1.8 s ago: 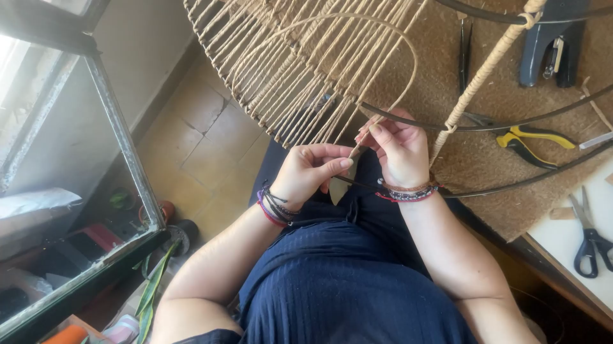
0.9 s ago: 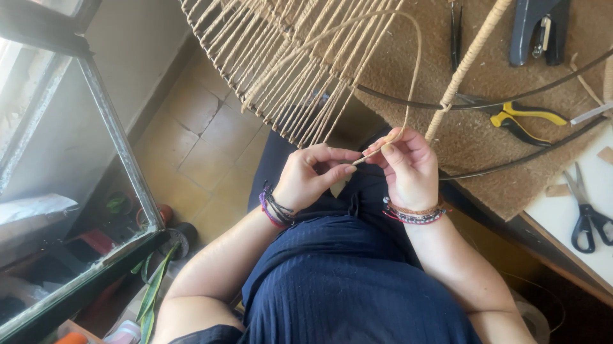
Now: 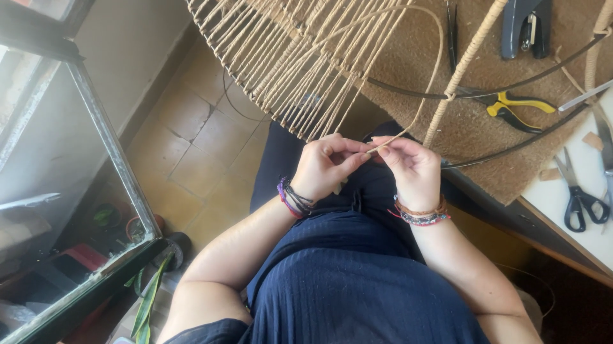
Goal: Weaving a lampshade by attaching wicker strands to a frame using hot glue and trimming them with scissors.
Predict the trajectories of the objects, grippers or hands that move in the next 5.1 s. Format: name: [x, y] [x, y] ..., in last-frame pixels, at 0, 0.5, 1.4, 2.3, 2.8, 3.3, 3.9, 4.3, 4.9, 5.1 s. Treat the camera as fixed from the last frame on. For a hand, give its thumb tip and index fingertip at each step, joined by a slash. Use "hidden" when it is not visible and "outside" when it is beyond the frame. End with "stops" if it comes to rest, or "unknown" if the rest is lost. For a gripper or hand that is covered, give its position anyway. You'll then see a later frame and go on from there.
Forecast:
loose tan wicker strand: [428, 11] [431, 14] [434, 20] [435, 35] [443, 36] [440, 34] [436, 35] [437, 37] [437, 43] [444, 40]
yellow and black pliers: [502, 104] [502, 104] [502, 104] [504, 110] [500, 132] [415, 189] [402, 189] [402, 187] [400, 186] [407, 183]
left hand: [368, 160]/[367, 150] [369, 159]/[370, 151] [374, 162]/[371, 154] [376, 158]/[374, 156] [381, 160]/[377, 156] [375, 162]/[374, 158] [377, 165]/[375, 163] [379, 164]/[376, 161] [380, 163]/[377, 166] [367, 153]/[364, 158]
right hand: [381, 147]/[379, 144] [378, 151]/[378, 149] [379, 147]/[377, 151] [505, 133]/[519, 95] [497, 154]/[514, 137] [413, 206]/[412, 179] [401, 196]/[398, 180] [397, 195]/[394, 175] [398, 189]/[394, 178] [401, 191]/[398, 175]

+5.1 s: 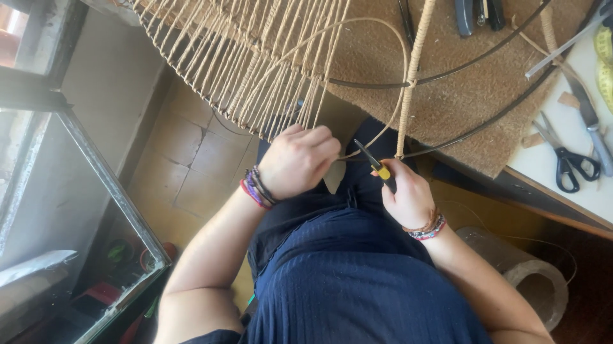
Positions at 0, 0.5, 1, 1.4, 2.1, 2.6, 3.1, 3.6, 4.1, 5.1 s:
loose tan wicker strand: [386, 23] [389, 20] [394, 22] [394, 22] [397, 22] [398, 25] [399, 27] [397, 15] [395, 16] [390, 3]
yellow and black pliers: [383, 172] [380, 169] [380, 168] [376, 170] [375, 172] [374, 173] [374, 170] [453, 87] [449, 77] [449, 77]
gray-blue plier stapler: [476, 13] [476, 13] [476, 13] [476, 13] [476, 13] [476, 13] [476, 13] [476, 13] outside [486, 128]
left hand: [334, 149]/[332, 155] [353, 150]/[351, 138] [350, 152]/[352, 154] [350, 153]/[349, 158] [355, 156]/[350, 154] [354, 156]/[353, 157] [351, 154]/[354, 153] [347, 143]/[353, 145] [351, 148]/[352, 144] [342, 145]/[345, 140]
right hand: [384, 181]/[377, 165] [383, 181]/[374, 165] [380, 181]/[372, 166] [382, 181]/[375, 165] [377, 188]/[371, 162] [372, 188]/[363, 172] [372, 189]/[366, 173] [456, 107]/[477, 84] [448, 10]/outside [476, 188]/[444, 129]

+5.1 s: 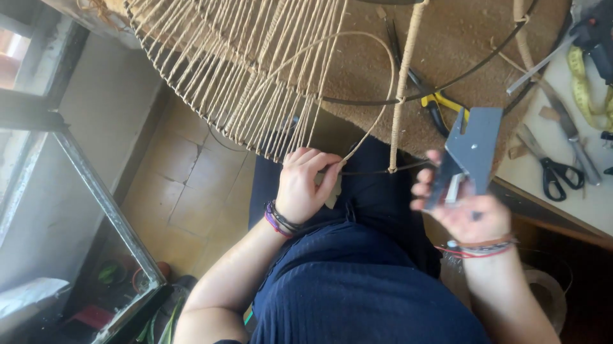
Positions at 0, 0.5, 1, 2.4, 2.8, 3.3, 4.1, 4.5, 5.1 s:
loose tan wicker strand: [378, 40] [369, 40] [363, 40] [380, 47] [379, 50] [377, 38] [378, 38] [374, 37] [372, 36]
yellow and black pliers: [434, 100] [434, 100] [434, 100] [434, 100] [434, 100] [437, 97] [449, 161] [390, 183] [384, 200]
gray-blue plier stapler: [469, 153] [372, 190] [357, 188] [467, 126] [467, 52] [455, 48] stops
left hand: [337, 167]/[339, 162] [330, 170]/[333, 173] [327, 174]/[332, 178] [338, 172]/[345, 160] [342, 169]/[345, 163] [341, 170]/[350, 161] [342, 170]/[343, 167] [342, 164]/[341, 168] [344, 163]/[343, 164]
right hand: [464, 208]/[432, 152] [372, 215]/[377, 192] [366, 211]/[369, 191] [461, 162]/[499, 127] [453, 87]/[490, 50] [434, 119]/[455, 86] [464, 195]/[433, 145] [391, 198]/[373, 201] [390, 221]/[381, 194]

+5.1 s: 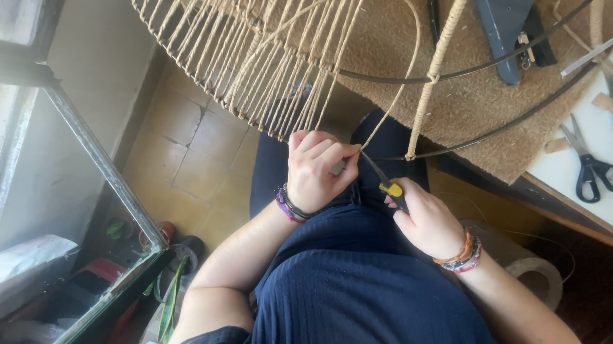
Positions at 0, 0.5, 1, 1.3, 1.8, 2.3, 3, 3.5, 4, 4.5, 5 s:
loose tan wicker strand: [409, 4] [408, 7] [408, 11] [409, 15] [410, 12] [402, 11] [398, 25] [405, 20] [400, 9] stops
yellow and black pliers: [394, 190] [397, 190] [406, 188] [413, 186] [393, 198] [398, 171] [457, 98] [462, 96] stops
black tweezers: [434, 21] [434, 21] [434, 21] [434, 21] [434, 21] [434, 21] [434, 21] [434, 21] [460, 1] [407, 175] [379, 160]
left hand: [359, 152]/[357, 153] [363, 150]/[358, 157] [362, 154]/[360, 156] [360, 154]/[357, 155] [353, 153]/[357, 155] [349, 150]/[355, 154] [356, 152]/[353, 154] [353, 159]/[360, 140] stops
right hand: [397, 212]/[391, 183] [406, 206]/[399, 183] [420, 203]/[410, 182] [428, 201]/[419, 180] [405, 223]/[380, 217] [413, 181]/[407, 158] [449, 112]/[486, 93] [455, 51]/[452, 29] [459, 32]/[471, 10] [398, 183]/[398, 162] [389, 177]/[384, 161]

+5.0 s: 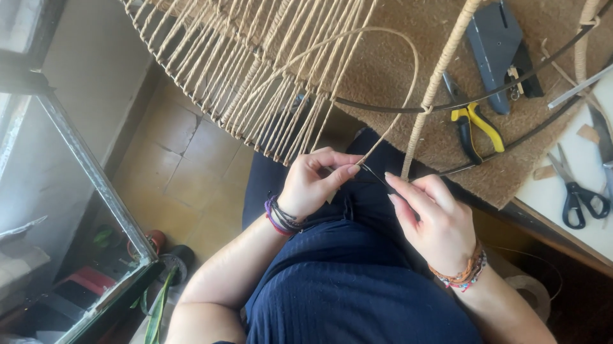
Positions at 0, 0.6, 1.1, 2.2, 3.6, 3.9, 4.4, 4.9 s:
loose tan wicker strand: [402, 35] [403, 42] [398, 70] [409, 30] [400, 56] [404, 46] [414, 31] [420, 35]
black tweezers: [385, 183] [382, 181] [371, 174] [377, 186] [368, 176] [370, 178] [381, 191] [372, 190]
right hand: [391, 195]/[386, 180] [392, 195]/[385, 181] [397, 183]/[380, 176] [406, 198]/[396, 178] [406, 180]/[397, 175] [413, 182]/[401, 169] [400, 192]/[394, 182] [389, 191]/[384, 182]

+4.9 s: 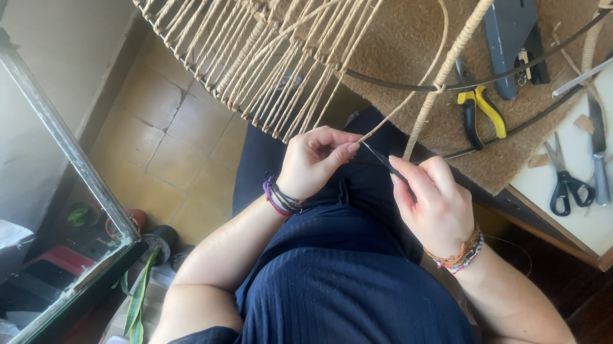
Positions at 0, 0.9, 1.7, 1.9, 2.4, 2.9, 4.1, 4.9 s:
loose tan wicker strand: [443, 5] [444, 3] [443, 6] [432, 7] [423, 9] [420, 14] [404, 14] [405, 10]
black tweezers: [388, 164] [387, 164] [386, 163] [385, 162] [398, 166] [396, 166] [378, 151] [377, 152]
left hand: [355, 147]/[356, 139] [354, 146]/[355, 140] [356, 147]/[356, 140] [359, 148]/[359, 141] [357, 152]/[359, 150] [357, 151]/[359, 148] [356, 153]/[357, 152] [354, 151]/[355, 151]
right hand: [394, 173]/[390, 163] [391, 174]/[390, 164] [390, 174]/[390, 163] [391, 172]/[389, 164] [398, 173]/[395, 164] [394, 171]/[391, 162] [401, 161]/[388, 154] [398, 161]/[381, 152]

